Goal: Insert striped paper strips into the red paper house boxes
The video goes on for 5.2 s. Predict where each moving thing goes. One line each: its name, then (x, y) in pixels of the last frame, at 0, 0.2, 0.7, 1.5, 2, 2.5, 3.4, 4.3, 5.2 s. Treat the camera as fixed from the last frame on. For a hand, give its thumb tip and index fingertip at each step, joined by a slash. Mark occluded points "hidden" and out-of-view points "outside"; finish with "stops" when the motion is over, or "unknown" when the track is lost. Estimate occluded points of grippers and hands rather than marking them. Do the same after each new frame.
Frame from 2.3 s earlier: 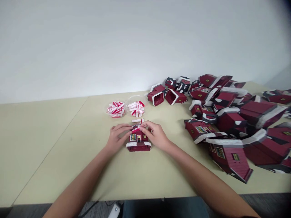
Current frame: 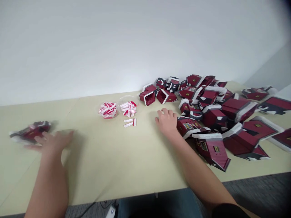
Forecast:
red paper house box: (31, 133) (18, 132) hidden hidden hidden hidden hidden hidden hidden
red paper house box: (190, 127) (195, 127) (153, 134) (136, 149) (134, 151) (137, 145) (138, 145) (138, 146) (116, 140)
red and white striped paper strip: (135, 122) (135, 122) (135, 122) (135, 122) (139, 126) (142, 126) (132, 137) (132, 139) hidden
left hand: (76, 130)/(62, 133) (84, 129)/(71, 130) (133, 139)/(132, 129) (128, 134)/(125, 129) (132, 144)/(129, 134) (131, 142)/(128, 132) (129, 139)/(129, 139) (122, 144)/(128, 143) (119, 142)/(119, 136)
right hand: (157, 118)/(159, 114) (164, 118)/(171, 111) (154, 116)/(158, 115) (147, 118)/(147, 126) (138, 129)/(138, 124) (144, 127)/(143, 127) (136, 136)/(135, 136) (136, 139)/(138, 141) (214, 154)/(217, 137)

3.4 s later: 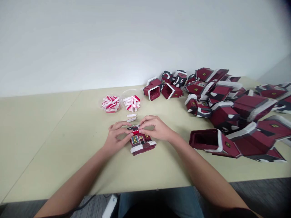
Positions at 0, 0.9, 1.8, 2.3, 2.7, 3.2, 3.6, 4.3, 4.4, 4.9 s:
red paper house box: (141, 140) (141, 142) (119, 135) hidden hidden hidden hidden hidden hidden hidden
red paper house box: (214, 142) (214, 142) (218, 147) (191, 140) (144, 135) (131, 141) (144, 139) (145, 141) stops
red and white striped paper strip: (132, 119) (132, 119) (132, 119) (132, 119) (132, 119) (132, 120) (143, 115) (140, 126) (141, 127) (140, 132)
left hand: (132, 134)/(132, 134) (125, 139)/(131, 138) (122, 137)/(122, 131) unknown
right hand: (140, 132)/(138, 131) (139, 135)/(141, 137) (223, 153)/(226, 136) (188, 145)/(188, 127) (146, 132)/(141, 113) (139, 122)/(134, 119) (146, 116)/(145, 115) (146, 126)/(143, 126) (146, 129)/(144, 128) (145, 132)/(145, 132)

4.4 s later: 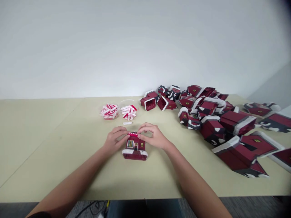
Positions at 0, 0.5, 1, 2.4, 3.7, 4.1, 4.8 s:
red paper house box: (135, 147) (135, 148) (135, 147) (32, 130) hidden hidden hidden
red paper house box: (189, 118) (189, 118) (189, 118) (189, 118) (157, 120) (147, 125) (143, 134)
left hand: (128, 136)/(129, 133) (128, 139)/(130, 137) (127, 140)/(127, 140) (65, 122)/(43, 120) (98, 123)/(90, 114) (107, 124)/(107, 119) (126, 123)/(128, 122)
right hand: (137, 136)/(136, 135) (137, 140)/(137, 139) (136, 138)/(136, 137) (167, 118)/(169, 113) (151, 121)/(154, 111) (151, 123)/(152, 115) (150, 122)/(145, 124)

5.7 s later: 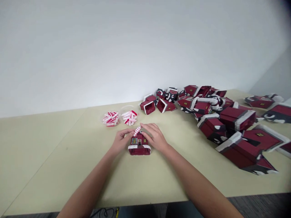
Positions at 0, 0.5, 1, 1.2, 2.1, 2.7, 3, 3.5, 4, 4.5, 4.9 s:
red and white striped paper strip: (137, 130) (137, 133) (136, 135) (135, 136) (136, 136) (136, 136) (135, 136) (136, 132) (136, 135) stops
left hand: (135, 132)/(137, 131) (133, 135)/(133, 133) (132, 137)/(132, 135) (132, 136)/(131, 135) (134, 133)/(132, 129) (133, 138)/(133, 135) (133, 137)/(133, 135) (132, 134)/(133, 131) (132, 137)/(133, 135) (131, 138)/(132, 137) (131, 137)/(131, 137)
right hand: (143, 132)/(138, 125) (140, 134)/(138, 133) (141, 135)/(140, 135) (141, 135)/(140, 136) (141, 133)/(139, 131) (140, 136)/(139, 135) (140, 135)/(139, 135) (142, 132)/(139, 131) (140, 134)/(138, 133) (140, 134)/(137, 134) (142, 134)/(141, 135)

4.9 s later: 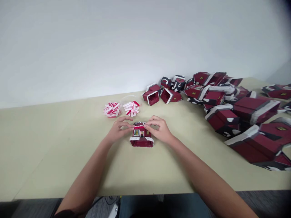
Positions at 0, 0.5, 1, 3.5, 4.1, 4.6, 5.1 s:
red paper house box: (151, 97) (151, 97) (151, 97) (151, 97) (147, 95) (152, 95) (136, 142)
left hand: (133, 129)/(133, 129) (134, 129)/(134, 129) (133, 122)/(132, 117) unknown
right hand: (145, 126)/(143, 126) (144, 127)/(142, 127) (143, 125)/(142, 122) (210, 144)/(204, 140) (144, 103)/(145, 95) (149, 97)/(154, 93) (141, 140)/(145, 144)

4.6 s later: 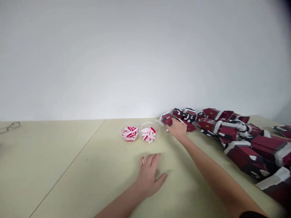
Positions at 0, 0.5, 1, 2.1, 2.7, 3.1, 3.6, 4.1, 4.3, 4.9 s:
red paper house box: (170, 123) (162, 171) (163, 172) (167, 170) (168, 170) (168, 170) (147, 165) (45, 150) (32, 150) hidden
red paper house box: (188, 126) (188, 126) (188, 126) (188, 126) (188, 126) (188, 126) (188, 126) (188, 126) (188, 126) (186, 139)
red and white striped paper strip: hidden hidden (151, 136) (159, 159) (159, 161) (158, 161) (141, 157) hidden hidden hidden
left hand: (165, 174)/(161, 155) (160, 163)/(152, 150) (157, 159)/(151, 150) (154, 157)/(152, 159) (155, 161)/(152, 162) (156, 162)/(152, 164) (139, 159)/(134, 160) (63, 156)/(55, 157) (95, 149)/(89, 145) (140, 150)/(138, 145)
right hand: (167, 125)/(172, 121) (167, 169)/(169, 174) (153, 138)/(151, 137) (165, 159)/(162, 158) (166, 161)/(162, 161) (166, 161)/(163, 165) (178, 158)/(168, 151) (183, 147)/(178, 141) (186, 139)/(183, 131) (193, 150)/(189, 146)

